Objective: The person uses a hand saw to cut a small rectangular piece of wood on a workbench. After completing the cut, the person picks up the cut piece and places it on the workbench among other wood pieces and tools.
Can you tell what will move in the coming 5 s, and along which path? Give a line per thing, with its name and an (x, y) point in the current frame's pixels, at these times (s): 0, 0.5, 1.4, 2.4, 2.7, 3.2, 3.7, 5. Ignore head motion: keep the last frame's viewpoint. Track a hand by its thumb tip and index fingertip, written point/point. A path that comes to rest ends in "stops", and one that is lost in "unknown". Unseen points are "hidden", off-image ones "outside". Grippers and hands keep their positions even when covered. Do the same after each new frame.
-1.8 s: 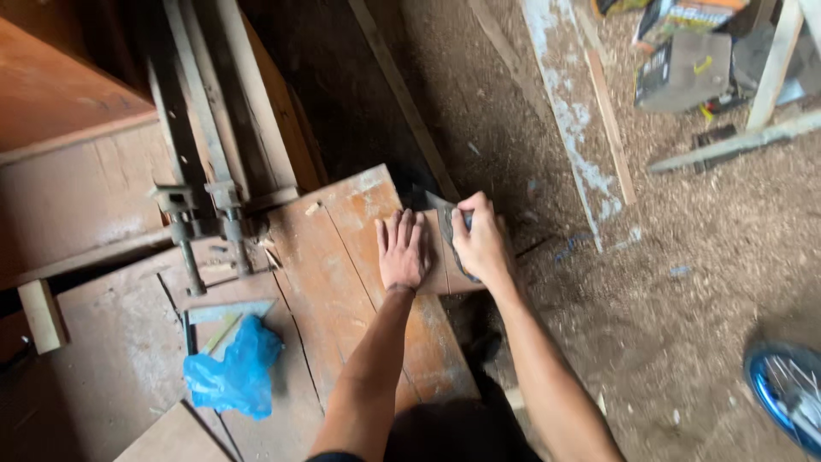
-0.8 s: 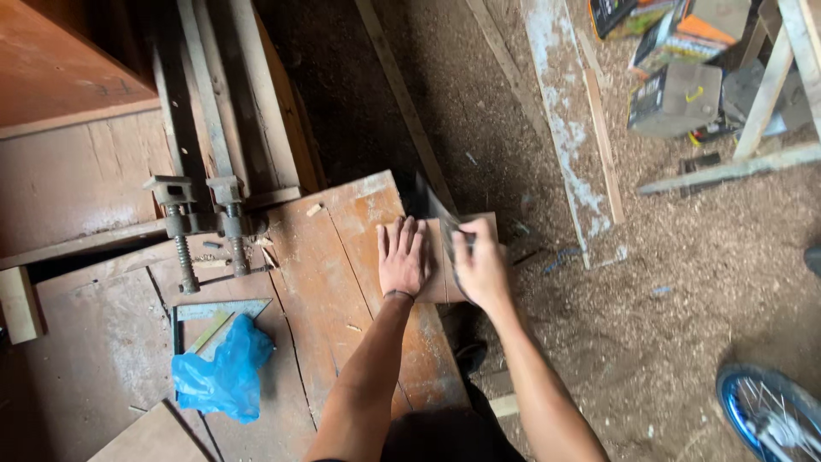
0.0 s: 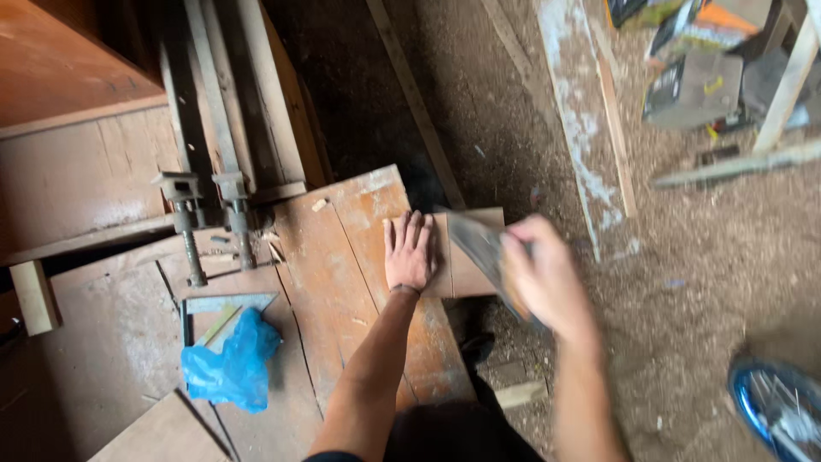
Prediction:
hand saw with dark handle: (488, 254) (470, 249) (471, 259) (468, 261) (461, 271) (462, 268) (465, 318) (457, 308)
small rectangular plywood board: (445, 254) (444, 260) (451, 271) (454, 272) (451, 272) (453, 268) (451, 268) (440, 255)
left hand: (432, 243)/(428, 219) (432, 251)/(428, 223) (436, 258)/(436, 230) (439, 257)/(441, 230) (434, 260)/(437, 234) (431, 256)/(430, 232) (428, 257)/(426, 233) (415, 244)/(412, 223)
right hand: (501, 244)/(500, 251) (482, 232)/(483, 238) (487, 259)/(492, 258) (466, 313)/(484, 309) (450, 335)/(452, 344) (461, 338)/(458, 347) (473, 396)/(473, 416) (469, 387)/(470, 405)

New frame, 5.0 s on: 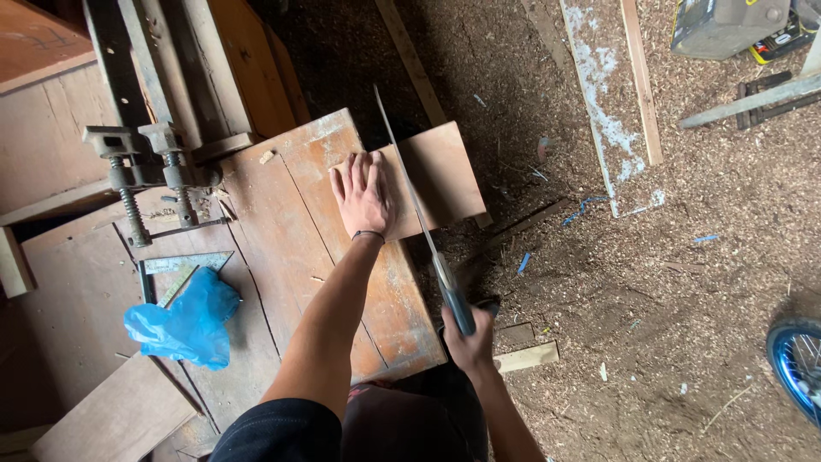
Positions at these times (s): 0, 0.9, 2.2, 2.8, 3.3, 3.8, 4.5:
hand saw with dark handle: (430, 237) (418, 232) (437, 269) (412, 206) (408, 192) (415, 215) (442, 260)
left hand: (381, 174)/(377, 152) (379, 181)/(374, 153) (375, 174)/(373, 150) (377, 181)/(375, 158) (374, 175)/(370, 154) (373, 171)/(368, 149) (364, 170)/(357, 150)
right hand: (444, 314)/(445, 330) (427, 305)/(427, 322) (449, 348)/(452, 372) (424, 267)/(430, 290) (418, 256)/(422, 280) (426, 284)/(431, 307) (462, 324)/(464, 348)

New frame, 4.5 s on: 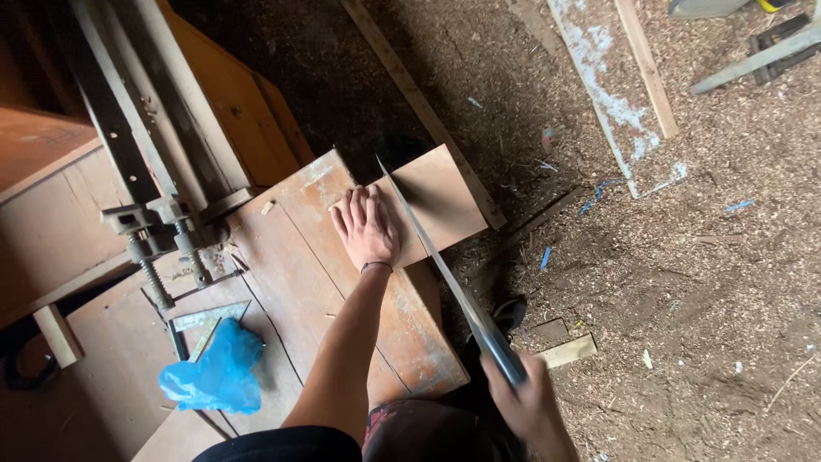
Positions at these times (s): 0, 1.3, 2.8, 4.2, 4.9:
hand saw with dark handle: (459, 290) (458, 287) (457, 246) (444, 216) (492, 252)
small rectangular plywood board: (410, 212) (413, 208) (421, 207) (430, 218) (427, 214)
left hand: (380, 206)/(372, 187) (384, 205)/(376, 183) (395, 202)/(387, 179) (409, 212)/(401, 186) (405, 208)/(398, 182)
right hand: (483, 355)/(487, 380) (476, 352)/(477, 373) (478, 283)/(482, 286) (453, 224)/(460, 237) (517, 278)/(519, 285)

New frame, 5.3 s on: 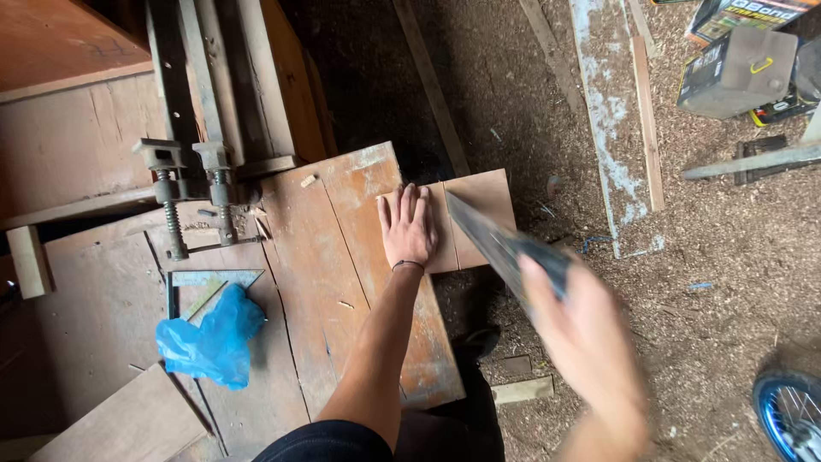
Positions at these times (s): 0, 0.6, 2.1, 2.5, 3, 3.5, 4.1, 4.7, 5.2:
hand saw with dark handle: (507, 254) (492, 249) (480, 233) (471, 209) (483, 229) (459, 199) (489, 236) (488, 235) (454, 195)
small rectangular plywood board: (448, 223) (447, 222) (445, 212) (444, 210) (442, 208) (443, 209) (440, 210) (442, 208) (446, 204)
left hand: (427, 217)/(423, 185) (427, 223)/(422, 187) (420, 204)/(416, 179) (421, 207)/(417, 179) (418, 196)/(414, 174) stops
right hand: (531, 273)/(527, 280) (517, 269)/(513, 264) (494, 266)/(488, 263) (474, 221)/(479, 243) (506, 247)/(507, 252) (466, 208)/(472, 224) (512, 257)/(508, 251) (503, 249)/(493, 253) (462, 225)/(468, 239)

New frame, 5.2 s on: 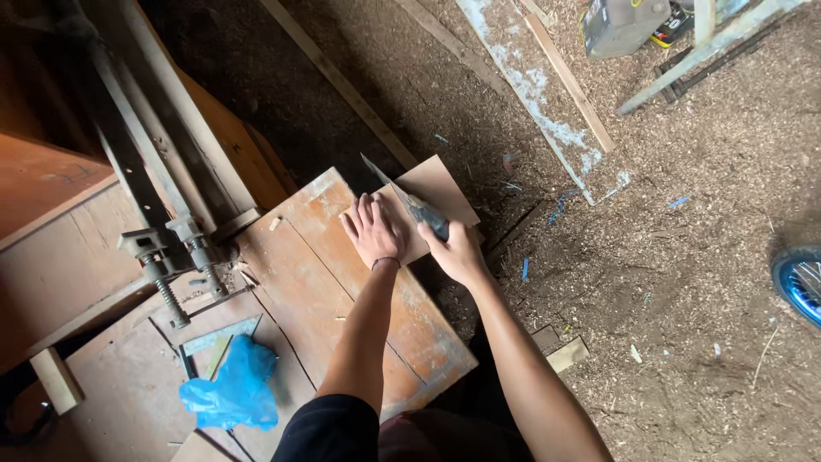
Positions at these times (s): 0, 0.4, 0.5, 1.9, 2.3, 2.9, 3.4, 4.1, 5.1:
hand saw with dark handle: (410, 203) (440, 181) (456, 172) (511, 142) (508, 137) (530, 173) (563, 146) (510, 146) (454, 184)
small rectangular plywood board: (412, 214) (421, 211) (423, 207) (443, 174) (423, 160) (458, 137) (477, 174) (444, 193) (445, 201)
left hand: (388, 214)/(375, 193) (399, 206)/(383, 189) (400, 203)/(384, 186) (394, 181)/(403, 213) (378, 180)/(397, 209) (442, 185)/(408, 159) (430, 200)/(427, 191) (421, 229)/(400, 225) (438, 213)/(412, 186)
right hand: (426, 228)/(436, 240) (467, 242)/(463, 246) (481, 239)/(477, 243) (492, 177)/(495, 164) (496, 169)/(505, 155) (512, 178)/(525, 176) (541, 162)/(548, 158) (526, 182)/(531, 197) (478, 224)/(487, 237)

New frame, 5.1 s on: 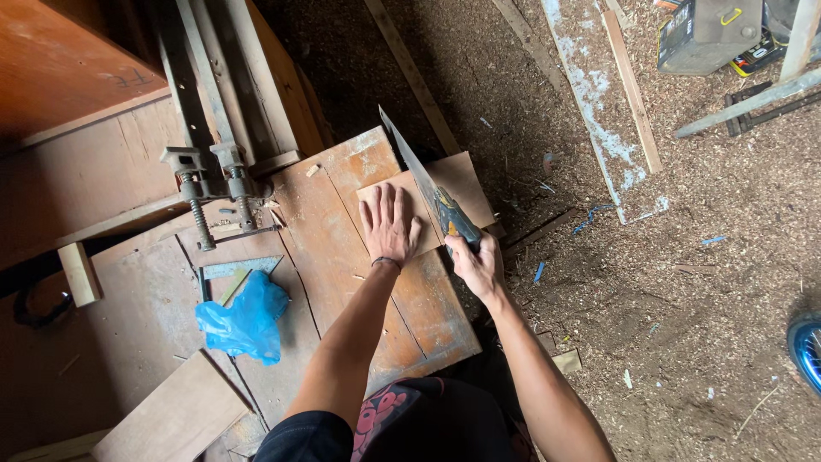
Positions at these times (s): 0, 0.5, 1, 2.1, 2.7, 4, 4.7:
hand saw with dark handle: (434, 195) (442, 225) (438, 224) (437, 224) (464, 248) (462, 251) (444, 219)
right hand: (449, 238)/(454, 253) (452, 266)/(456, 277) (445, 261)/(447, 279) (443, 251)/(449, 266) (479, 278)/(478, 280) (484, 283)/(479, 288) (447, 236)/(454, 265)

